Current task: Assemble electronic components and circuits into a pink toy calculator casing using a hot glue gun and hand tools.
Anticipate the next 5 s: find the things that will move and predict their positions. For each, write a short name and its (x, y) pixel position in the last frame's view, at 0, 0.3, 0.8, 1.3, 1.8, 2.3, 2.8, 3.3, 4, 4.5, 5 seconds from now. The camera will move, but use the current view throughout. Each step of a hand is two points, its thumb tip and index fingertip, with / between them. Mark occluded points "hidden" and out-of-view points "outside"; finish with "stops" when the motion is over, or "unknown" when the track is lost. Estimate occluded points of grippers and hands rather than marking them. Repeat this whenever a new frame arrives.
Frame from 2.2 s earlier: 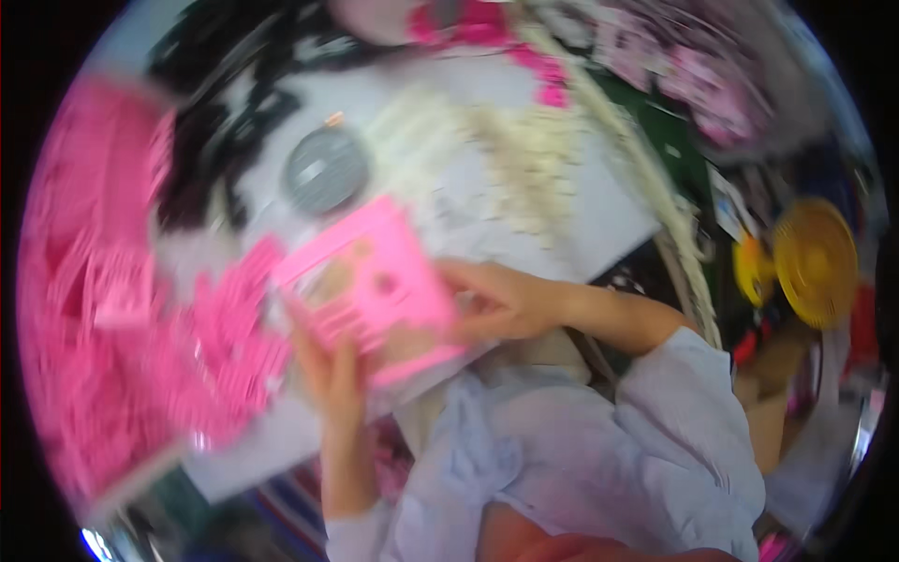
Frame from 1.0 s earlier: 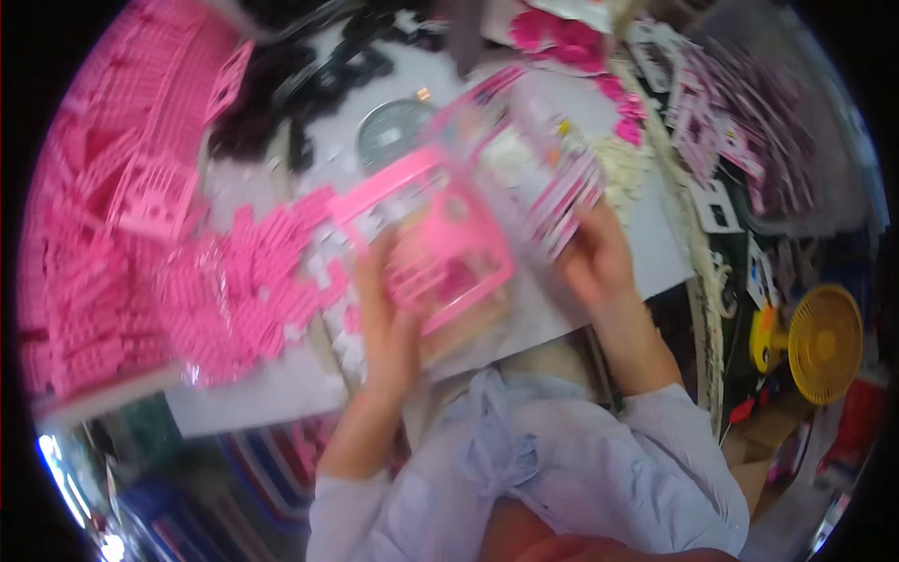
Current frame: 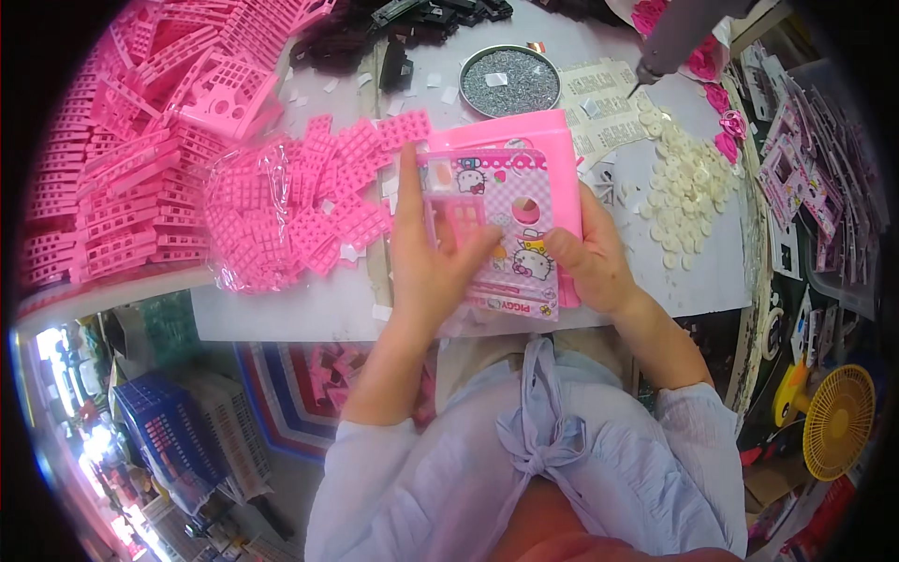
pink toy casing panel: (534, 190) (533, 196) (528, 201) (526, 200) (519, 208) (475, 201) (494, 178) (519, 154) (506, 227) (501, 230) (501, 236)
printed cartoon faceplate card: (492, 232) (485, 234) (487, 241) (486, 248) (478, 241) (471, 223) (488, 199) (510, 185) (490, 193) (486, 195) (481, 193)
small white plastic disc: hidden hidden hidden hidden hidden hidden hidden hidden hidden (643, 192) (535, 218)
left hand: (494, 232)/(407, 154) (481, 232)/(395, 169) (482, 234)/(403, 170) (485, 240)/(403, 177) (486, 233)/(401, 175) (383, 190)/(410, 181) (373, 183)/(411, 187) (439, 219)/(439, 202) (514, 312)/(528, 256) (511, 298)/(522, 263) (519, 232)/(520, 227)
right hand: (551, 236)/(527, 172) (521, 264)/(527, 175) (523, 274)/(516, 189) (522, 282)/(517, 188) (518, 288)/(503, 207) (536, 284)/(519, 219) (549, 258)/(536, 209) (559, 202)/(544, 162) (577, 238)/(568, 198) (649, 197)/(647, 185) (547, 220)/(545, 208)

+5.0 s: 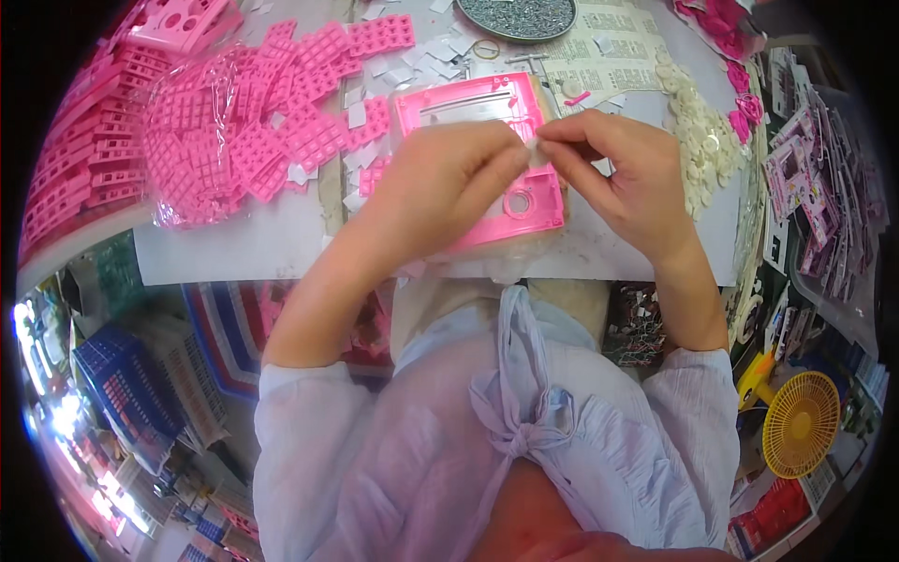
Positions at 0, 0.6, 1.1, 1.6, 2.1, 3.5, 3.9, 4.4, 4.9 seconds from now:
left hand: (513, 160)/(512, 155) (478, 192)/(485, 170) (496, 13)/(488, 11) (513, 30)/(502, 30) (516, 22)/(505, 22) (510, 174)/(523, 165) (522, 132)/(530, 114) (473, 172)/(486, 146) (474, 194)/(491, 168)
right hand: (550, 150)/(549, 136) (521, 158)/(521, 139) (527, 165)/(530, 150) (522, 162)/(518, 151) (531, 158)/(533, 145) (602, 162)/(598, 145) (542, 147)/(546, 117) (558, 122)/(556, 108) (527, 156)/(523, 142)

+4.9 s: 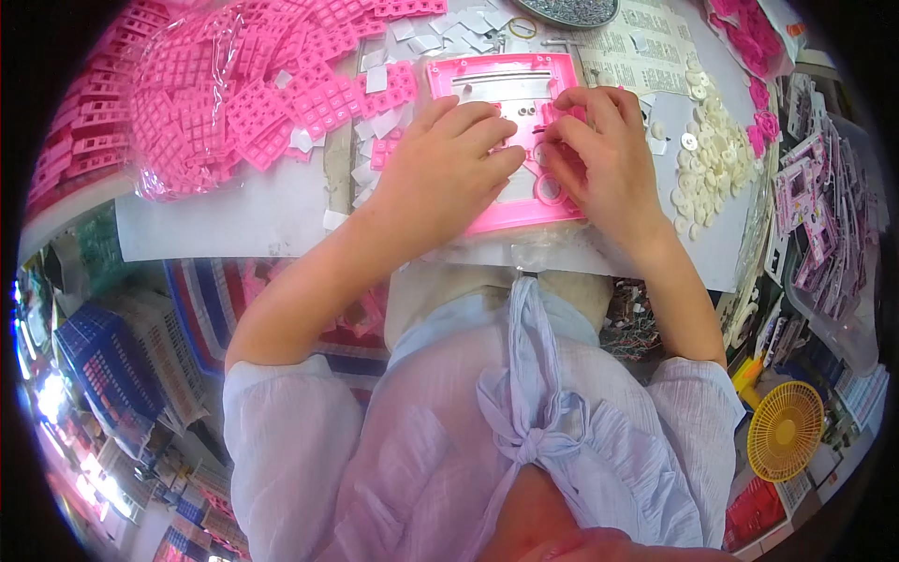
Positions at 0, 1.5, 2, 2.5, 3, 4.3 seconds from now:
grey electric screwdriver: hidden (674, 18) (812, 182) (762, 145) (768, 84) hidden
left hand: (497, 178)/(520, 152) outside (553, 172)/(570, 165) (536, 180)/(541, 154) (504, 106)/(510, 76) (401, 154)/(404, 163)

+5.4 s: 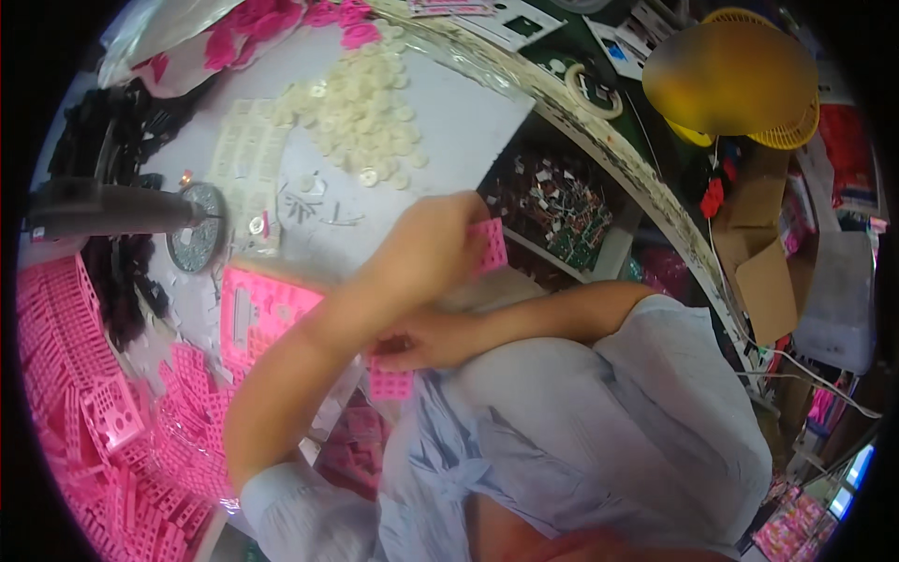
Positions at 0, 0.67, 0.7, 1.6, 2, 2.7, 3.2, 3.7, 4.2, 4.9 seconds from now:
pink button keypad: (391, 378) (406, 390) (406, 390) (331, 381) (317, 381) (277, 336) (265, 347) stops
left hand: (473, 239)/(477, 225) (525, 248)/(535, 236) (519, 242)/(529, 226) (321, 387)/(296, 384) (315, 388)/(289, 397) (292, 407)/(274, 401) (252, 410)/(239, 405) (156, 276)/(152, 290) (116, 315)/(114, 316) (136, 330)/(123, 315)
right hand: (381, 371)/(375, 364) (398, 370)/(381, 351) (396, 370)/(379, 354) (339, 375)/(310, 383) (322, 372)/(286, 385) (264, 334)/(263, 318) (278, 347)/(229, 335) (350, 370)/(270, 343) (351, 312)/(306, 299) (433, 285)/(428, 278)

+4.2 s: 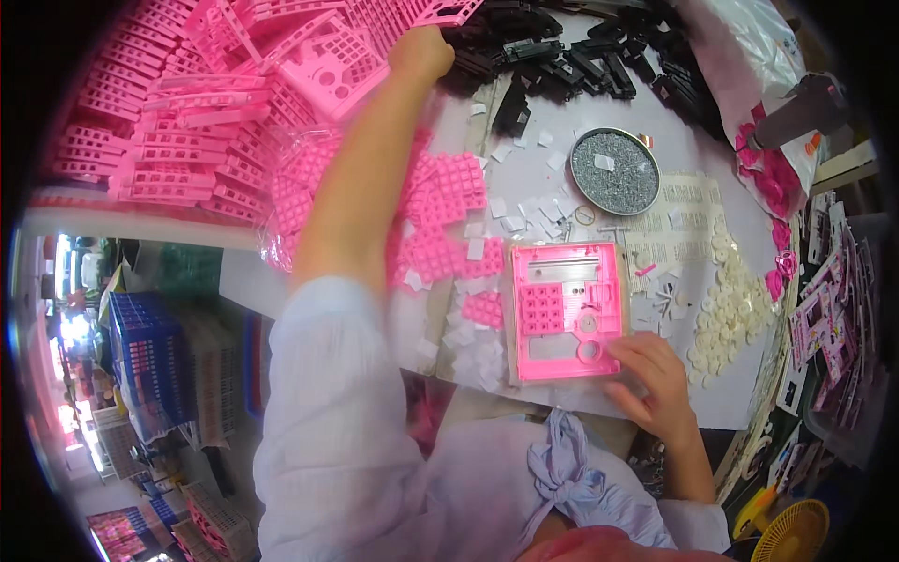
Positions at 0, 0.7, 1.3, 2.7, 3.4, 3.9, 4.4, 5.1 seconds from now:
green circuit board panel with wires: hidden hidden (633, 466) (647, 461) (634, 481) (648, 452) (651, 495) (663, 461)
left hand: (442, 48)/(434, 44) (462, 94)/(472, 70) (514, 221)/(529, 200) (517, 304)/(531, 291) (610, 469)/(624, 461) (647, 453)/(655, 429) (649, 472)/(654, 444) (658, 428)/(649, 423)
right hand: (607, 390)/(611, 350) (622, 427)/(623, 419) (650, 475)/(644, 473) (663, 485)/(665, 481) (638, 511)/(643, 502) (648, 474)/(651, 469) (641, 503)/(644, 496) (636, 467)/(629, 466)

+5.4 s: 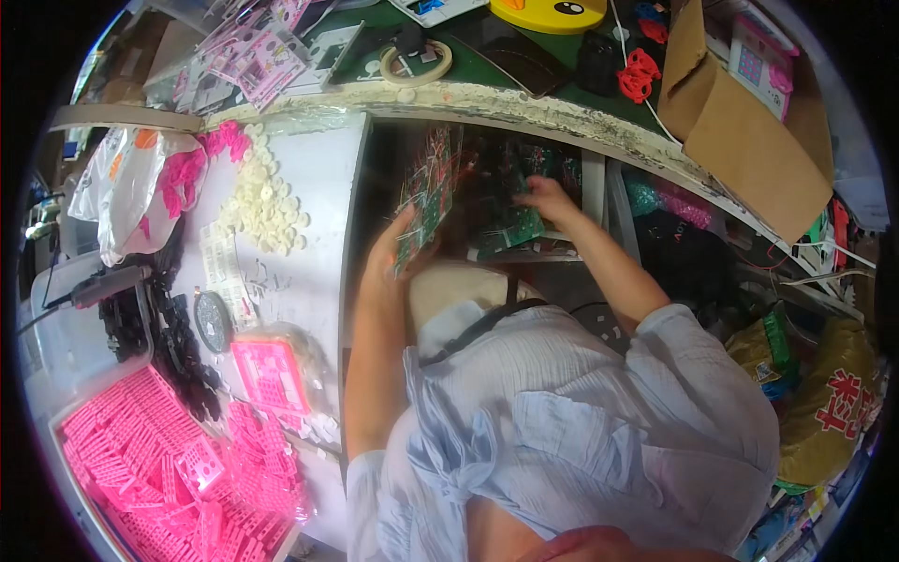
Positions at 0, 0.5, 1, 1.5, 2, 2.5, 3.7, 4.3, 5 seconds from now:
green circuit board panel with wires: (426, 201) (402, 207) (374, 256) (307, 329) (182, 399) (185, 430) (165, 420) (184, 396) (200, 388)
green circuit board panel with wires: (506, 214) (526, 211) (514, 249) (285, 242) (147, 398) (162, 444) (178, 361) (209, 400) (209, 400)
left hand: (405, 205)/(413, 210) (388, 218)/(399, 218) (352, 289)/(373, 265) (303, 370)/(252, 334) (210, 393)/(186, 417) (201, 434)/(185, 427) (174, 398)/(158, 397) (164, 408)/(152, 410) (181, 381)/(187, 378)
right hand: (511, 199)/(511, 192) (537, 191)/(532, 186) (532, 227)/(512, 218) (313, 282)/(271, 229) (177, 377)/(165, 355) (165, 415)/(152, 398) (187, 363)/(193, 343) (170, 371)/(175, 376) (176, 376)/(183, 375)

